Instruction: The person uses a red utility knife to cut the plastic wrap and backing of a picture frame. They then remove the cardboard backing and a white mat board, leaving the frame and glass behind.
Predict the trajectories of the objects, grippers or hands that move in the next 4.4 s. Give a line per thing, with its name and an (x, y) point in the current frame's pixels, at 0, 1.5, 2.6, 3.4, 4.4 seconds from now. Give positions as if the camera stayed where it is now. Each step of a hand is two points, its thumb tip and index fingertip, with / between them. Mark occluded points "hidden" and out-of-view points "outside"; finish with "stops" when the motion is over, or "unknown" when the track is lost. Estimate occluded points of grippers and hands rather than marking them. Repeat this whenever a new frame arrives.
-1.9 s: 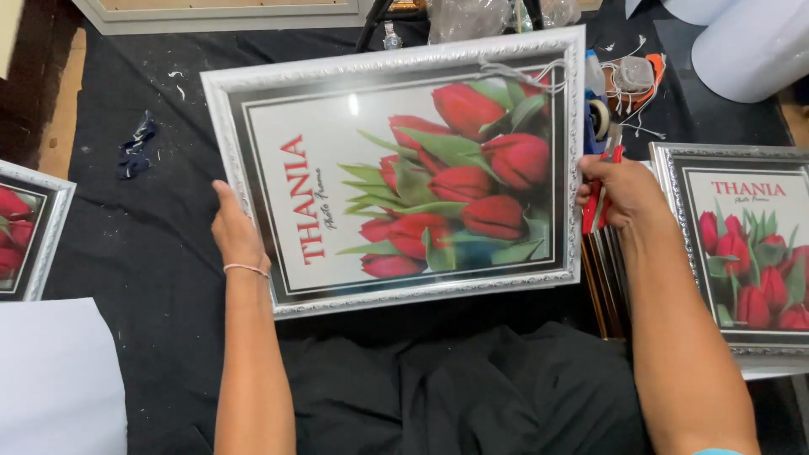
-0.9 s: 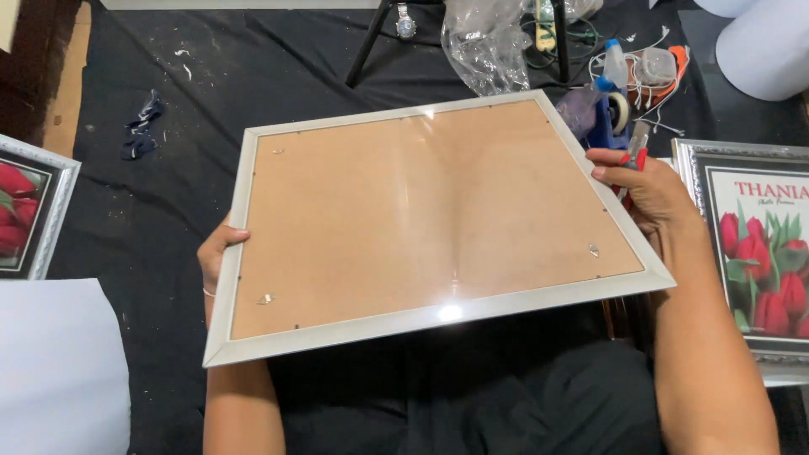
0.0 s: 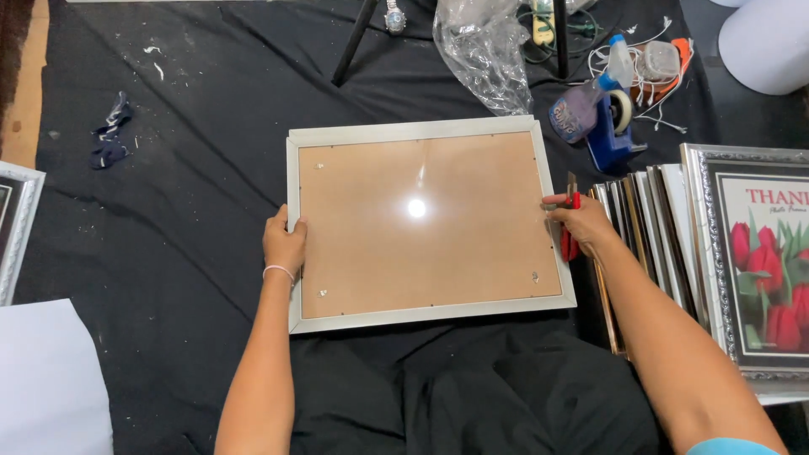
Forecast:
red utility knife: (570, 217) (404, 25) (478, 53) (569, 181) (559, 199)
left hand: (303, 220)/(286, 207) (273, 177)/(265, 181) (272, 176)/(265, 180) (417, 327)/(431, 261) (310, 239)/(289, 253)
right hand: (544, 217)/(545, 198) (384, 23)/(407, 16) (473, 59)/(469, 59) (565, 191)/(573, 169) (550, 197)/(560, 197)

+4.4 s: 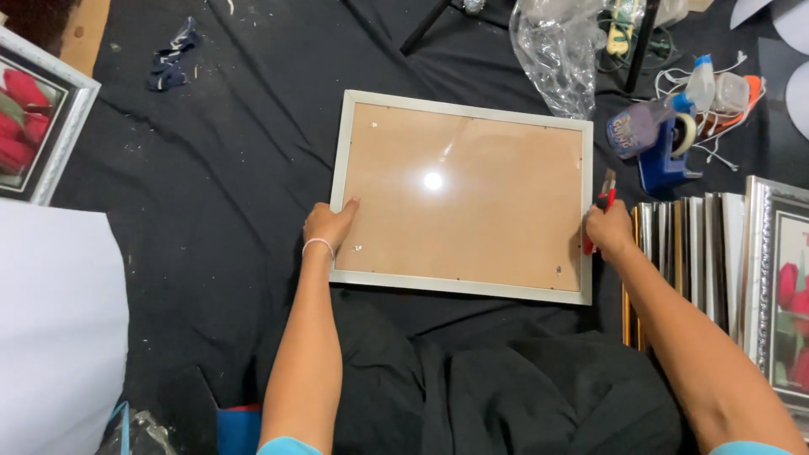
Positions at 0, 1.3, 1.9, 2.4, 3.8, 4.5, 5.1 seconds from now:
red utility knife: (602, 209) (358, 143) (347, 136) (340, 135) (335, 182) (343, 215) (342, 275)
left hand: (358, 199)/(330, 210) (335, 203)/(331, 209) (329, 203)/(332, 207) (328, 205)/(334, 208) (330, 202)/(335, 209) (327, 204)/(336, 211) (329, 209)/(338, 210)
right hand: (594, 205)/(603, 207) (359, 158)/(363, 133) (346, 147)/(350, 120) (338, 147)/(343, 121) (333, 190)/(337, 165) (337, 229)/(338, 201) (337, 283)/(342, 256)

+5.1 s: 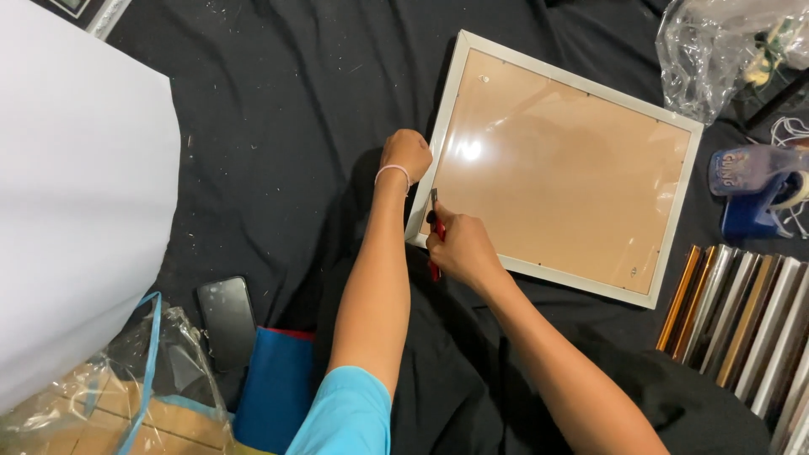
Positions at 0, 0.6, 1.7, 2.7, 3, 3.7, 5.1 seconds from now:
silver picture frame with tulip print and brown backing: (559, 171) (557, 170) (572, 167) (565, 164) (549, 152) (556, 157) (547, 155)
red utility knife: (435, 230) (427, 240) (511, 241) (668, 238) (650, 242) (450, 206) (444, 203)
left hand: (420, 153)/(426, 156) (420, 159)/(428, 157) (440, 191)/(419, 166) (482, 142)/(429, 160) (444, 131)/(414, 141) (420, 189)/(395, 166) (413, 181)/(395, 167)
right hand: (431, 238)/(435, 209) (420, 258)/(425, 229) (534, 256)/(520, 237) (655, 234)/(657, 244) (639, 236)/(642, 250) (464, 220)/(450, 198) (464, 217)/(447, 203)

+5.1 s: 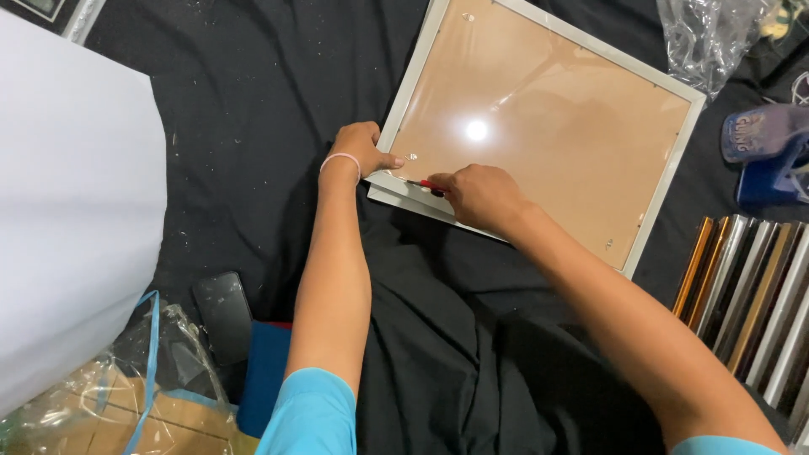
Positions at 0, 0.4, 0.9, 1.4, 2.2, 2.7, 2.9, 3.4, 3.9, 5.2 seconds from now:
red utility knife: (430, 186) (448, 194) (449, 196) (450, 195) (492, 211) (501, 216) (502, 215) (512, 219) (537, 230) (577, 245)
left hand: (398, 165)/(379, 152) (398, 166)/(379, 154) (398, 166)/(379, 155) (398, 166)/(380, 154) (401, 169)/(379, 153) (414, 171)/(414, 108) (450, 263)/(468, 193) (445, 257)/(465, 195) (445, 256)/(464, 195) (481, 249)/(487, 189)
right hand: (450, 198)/(433, 185) (469, 205)/(454, 189) (470, 210)/(452, 190) (471, 207)/(450, 190) (517, 222)/(497, 205) (525, 229)/(505, 212) (526, 227)/(506, 209) (534, 231)/(513, 214) (561, 241)/(538, 222) (602, 258)/(580, 238)

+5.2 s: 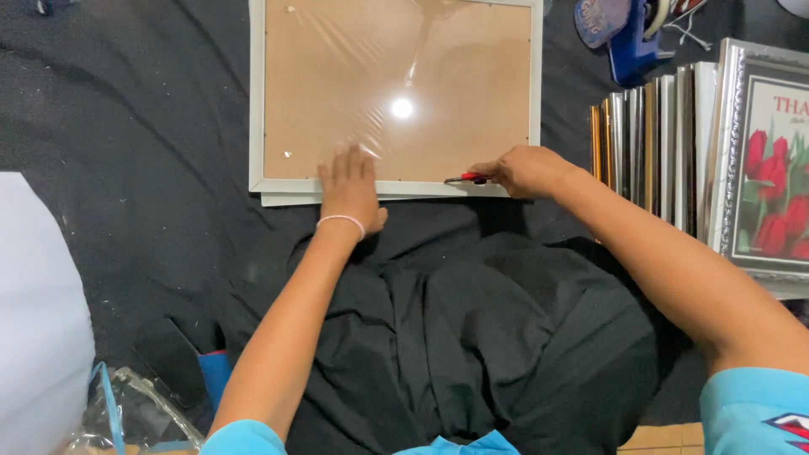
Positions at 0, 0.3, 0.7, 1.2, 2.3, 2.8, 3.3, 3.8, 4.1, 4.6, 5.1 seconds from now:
red utility knife: (470, 178) (472, 179) (492, 179) (515, 181) (526, 182) stops
left hand: (383, 214)/(367, 158) (448, 234)/(439, 174) (452, 236)/(440, 174) (451, 237)/(441, 176) (448, 236)/(440, 176) (446, 237)/(440, 177) (445, 238)/(440, 176) (471, 235)/(463, 170) (492, 241)/(494, 184) stops
right hand: (494, 181)/(471, 170) (494, 182)/(471, 172) (515, 180)/(493, 173) (545, 184)/(518, 174) (565, 187)/(530, 175) (563, 188)/(531, 176) (559, 185)/(532, 176) (558, 184)/(531, 174) (548, 188)/(530, 174) stops

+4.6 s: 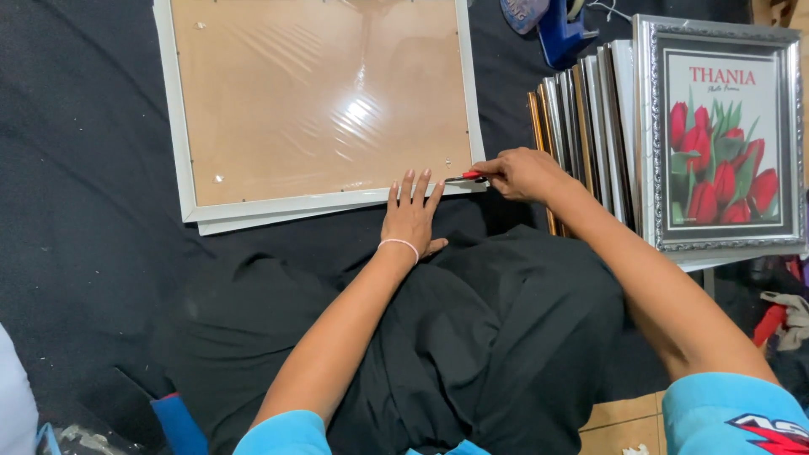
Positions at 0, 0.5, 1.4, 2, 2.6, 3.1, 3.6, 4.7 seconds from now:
silver picture frame with tulip print and brown backing: (322, 91) (322, 92) (322, 92) (322, 92) (323, 92) (326, 96) (324, 93) (290, 117)
red utility knife: (470, 176) (470, 177) (473, 176) (473, 176) (496, 173) (513, 121) (500, 126) (227, 11)
left hand: (445, 242)/(440, 183) (445, 241)/(441, 183) (444, 240)/(438, 183) (442, 241)/(437, 183) (440, 241)/(436, 184) (270, 131)/(211, 104) (211, 119)/(174, 137) (246, 80)/(212, 55)
right hand: (493, 179)/(473, 170) (493, 181)/(474, 170) (496, 178)/(477, 169) (495, 177)/(477, 168) (518, 174)/(499, 167) (491, 133)/(491, 120) (481, 135)/(483, 128) (254, 21)/(236, 6)

